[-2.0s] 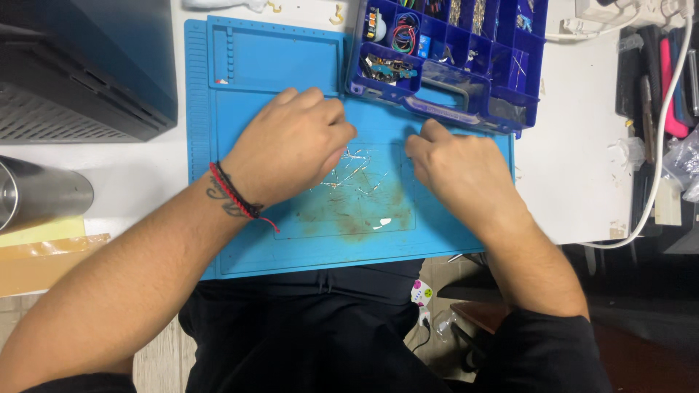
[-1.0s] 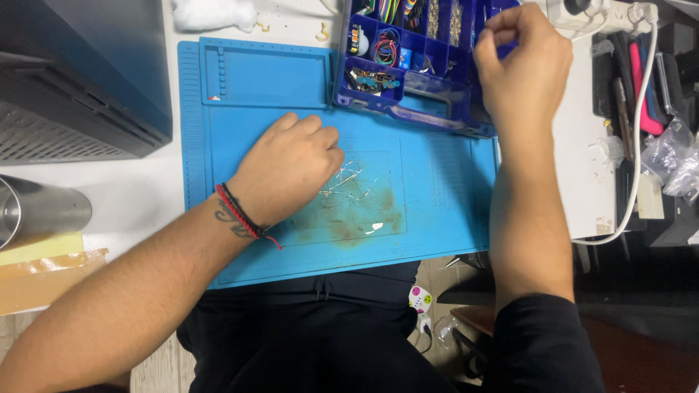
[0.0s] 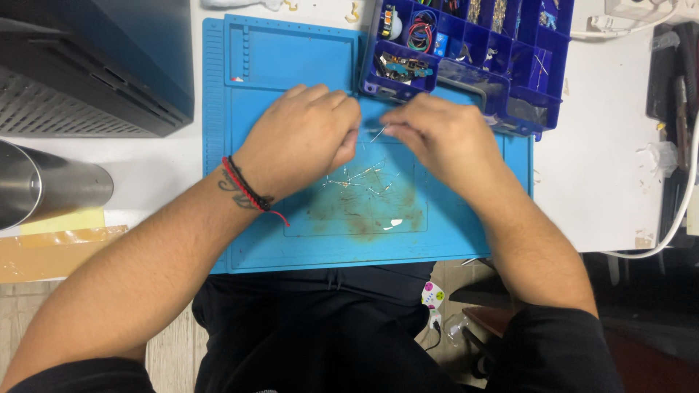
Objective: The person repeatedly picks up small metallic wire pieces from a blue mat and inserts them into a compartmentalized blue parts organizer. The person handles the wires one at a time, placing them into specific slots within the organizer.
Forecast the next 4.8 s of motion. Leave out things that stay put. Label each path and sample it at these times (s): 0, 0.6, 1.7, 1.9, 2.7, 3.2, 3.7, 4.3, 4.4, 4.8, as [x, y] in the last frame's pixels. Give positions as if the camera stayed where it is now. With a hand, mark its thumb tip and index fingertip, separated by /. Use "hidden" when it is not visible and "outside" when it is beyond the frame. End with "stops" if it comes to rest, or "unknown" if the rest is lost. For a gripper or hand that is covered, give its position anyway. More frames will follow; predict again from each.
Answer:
small bunch of thin metal wire pieces: [378, 134] [378, 111] [373, 120] [375, 118] [363, 131] [372, 116] [356, 90] [355, 91] [355, 91] [354, 105]
left hand: [352, 128]/[340, 130] [364, 117]/[364, 106] [364, 121]/[379, 112] [363, 120]/[380, 113] [354, 132]/[360, 137] [352, 125]/[363, 127] [335, 99]/[340, 100] [334, 98]/[338, 101] [334, 100]/[338, 102] [333, 109]/[338, 113]
right hand: [386, 126]/[382, 123] [374, 126]/[378, 118] [371, 120]/[379, 122] [374, 119]/[394, 119] [370, 128]/[369, 128] [383, 120]/[387, 109] [362, 124]/[367, 124] [349, 145]/[347, 137] [351, 145]/[350, 137] [352, 146]/[358, 140]

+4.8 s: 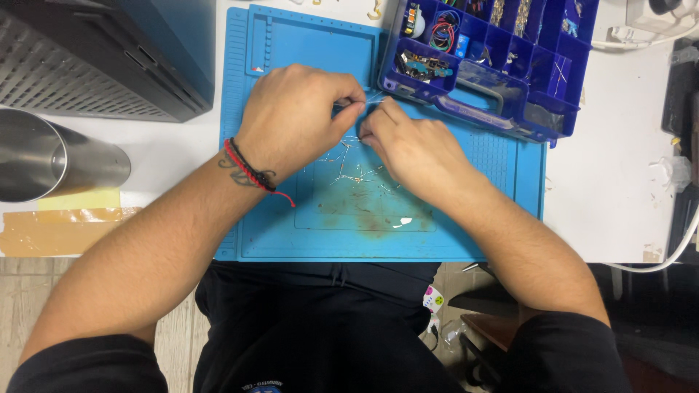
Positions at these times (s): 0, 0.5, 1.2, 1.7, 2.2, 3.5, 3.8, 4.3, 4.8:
small bunch of thin metal wire pieces: [372, 100] [372, 111] [377, 97] [373, 84] [380, 95] hidden hidden hidden hidden
left hand: [352, 104]/[356, 108] [364, 117]/[363, 117] [361, 107]/[365, 109] [353, 98]/[358, 100] [369, 109]/[374, 115] [382, 102]/[376, 123] [381, 102]/[373, 125] [378, 102]/[372, 120] [329, 134]/[318, 140]
right hand: [367, 142]/[373, 136] [377, 131]/[385, 121] [384, 114]/[408, 88] [386, 127]/[388, 138] [383, 117]/[384, 112] unknown

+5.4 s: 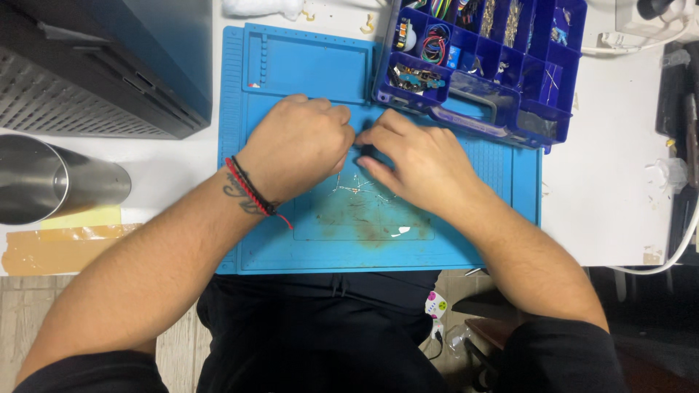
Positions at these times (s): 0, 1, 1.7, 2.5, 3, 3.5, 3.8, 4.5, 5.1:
small bunch of thin silver wire pieces: hidden [364, 142] [349, 103] [364, 125] [363, 118] [346, 91] [351, 103] [360, 127] [354, 89]
left hand: [342, 144]/[334, 146] [352, 134]/[343, 141] [328, 108]/[318, 114] [357, 132]/[365, 134] [340, 122]/[342, 130] [316, 100]/[320, 111] [320, 107]/[326, 118] [348, 131]/[350, 131] [335, 99]/[335, 103]
right hand: [365, 162]/[365, 145] [372, 134]/[372, 135] [348, 153]/[349, 148] [364, 133]/[384, 119] [377, 120]/[407, 88] [336, 174]/[329, 167] [345, 160]/[347, 167] [380, 120]/[381, 130] [386, 116]/[390, 111]

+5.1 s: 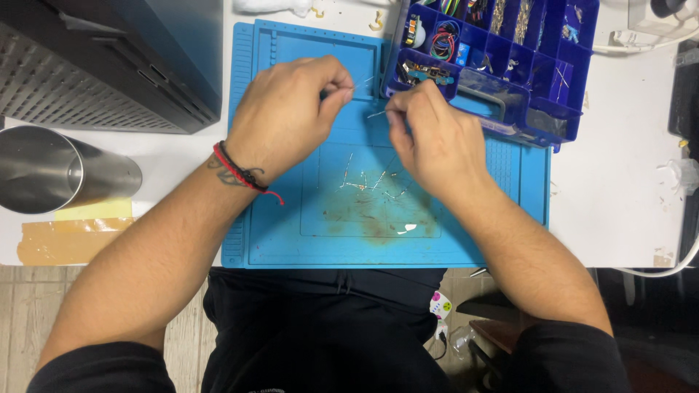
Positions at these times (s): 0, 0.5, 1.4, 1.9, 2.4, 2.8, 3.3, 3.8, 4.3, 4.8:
small bunch of thin silver wire pieces: [363, 84] [387, 102] [390, 110] [394, 112] [454, 71] hidden hidden hidden hidden hidden
small bunch of thin wire leads: hidden hidden hidden hidden hidden hidden hidden hidden [367, 155] [385, 141]
left hand: [343, 94]/[343, 99] [376, 111]/[381, 115] [373, 120]/[376, 125] [386, 115]/[386, 123] [393, 119]/[394, 100] [377, 120]/[374, 116] [338, 168]/[325, 166] [343, 150]/[330, 154] [362, 159]/[358, 155] [372, 137]/[368, 141]
right hand: [394, 112]/[399, 107] [383, 110]/[404, 108] [402, 106]/[405, 111] [394, 117]/[397, 100] [478, 46]/[484, 39] outside [405, 170]/[412, 170] [397, 174]/[406, 169] [398, 175]/[409, 172] [400, 133]/[406, 142]

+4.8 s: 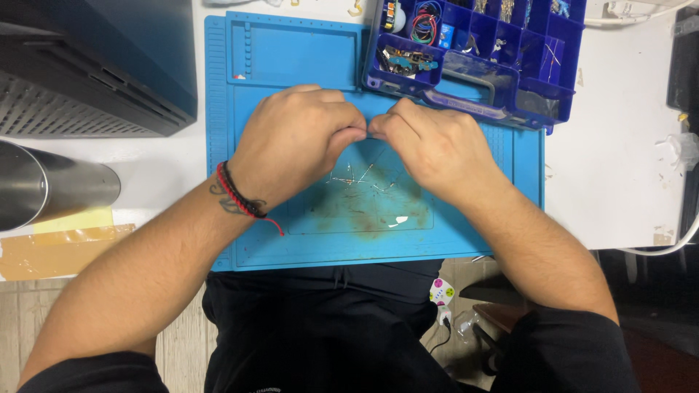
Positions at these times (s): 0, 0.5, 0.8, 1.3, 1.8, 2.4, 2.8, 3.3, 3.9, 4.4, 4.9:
small bunch of thin wire leads: [367, 134] [376, 127] [378, 125] [377, 102] [381, 101] [386, 113] [380, 110] [388, 100] [384, 104] [383, 109] [367, 83]
left hand: [353, 131]/[350, 136] [364, 128]/[360, 129] [373, 125]/[368, 128] [365, 105]/[358, 105] [365, 107]/[361, 108] [372, 123]/[367, 124] [371, 116]/[368, 122] [373, 112]/[373, 113] [367, 105]/[360, 108] [372, 111]/[369, 110] [348, 85]/[351, 87]
right hand: [381, 125]/[389, 134] [377, 132]/[389, 121] [382, 125]/[388, 121] [386, 178]/[390, 165] [397, 185]/[398, 179] [405, 192]/[404, 188] [396, 135]/[396, 129] [386, 117]/[393, 112] [397, 103]/[408, 107] [384, 111]/[395, 106] [375, 166]/[380, 166]

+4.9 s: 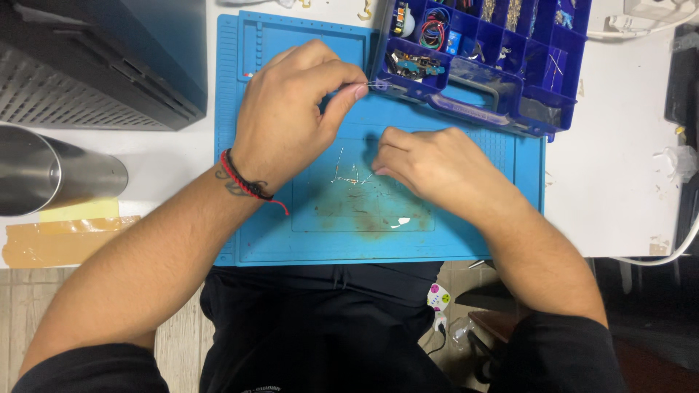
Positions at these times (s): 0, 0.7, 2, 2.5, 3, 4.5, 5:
small bunch of thin wire leads: [377, 84] [378, 77] [374, 123] [392, 99] hidden hidden hidden
thin metal wire pieces with beige center: [352, 180] [352, 180] [352, 180] [352, 180] [352, 180] [378, 115] [377, 117]
left hand: [359, 85]/[361, 87] [357, 81]/[361, 84] [362, 130]/[372, 124] [366, 112]/[374, 98] [365, 96]/[365, 93] [381, 127]/[384, 121] [366, 122]/[370, 132]
right hand: [380, 167]/[385, 167] [347, 167]/[336, 162] [384, 121]/[382, 118] [413, 91]/[418, 98] outside [388, 127]/[391, 120] [390, 114]/[389, 115]

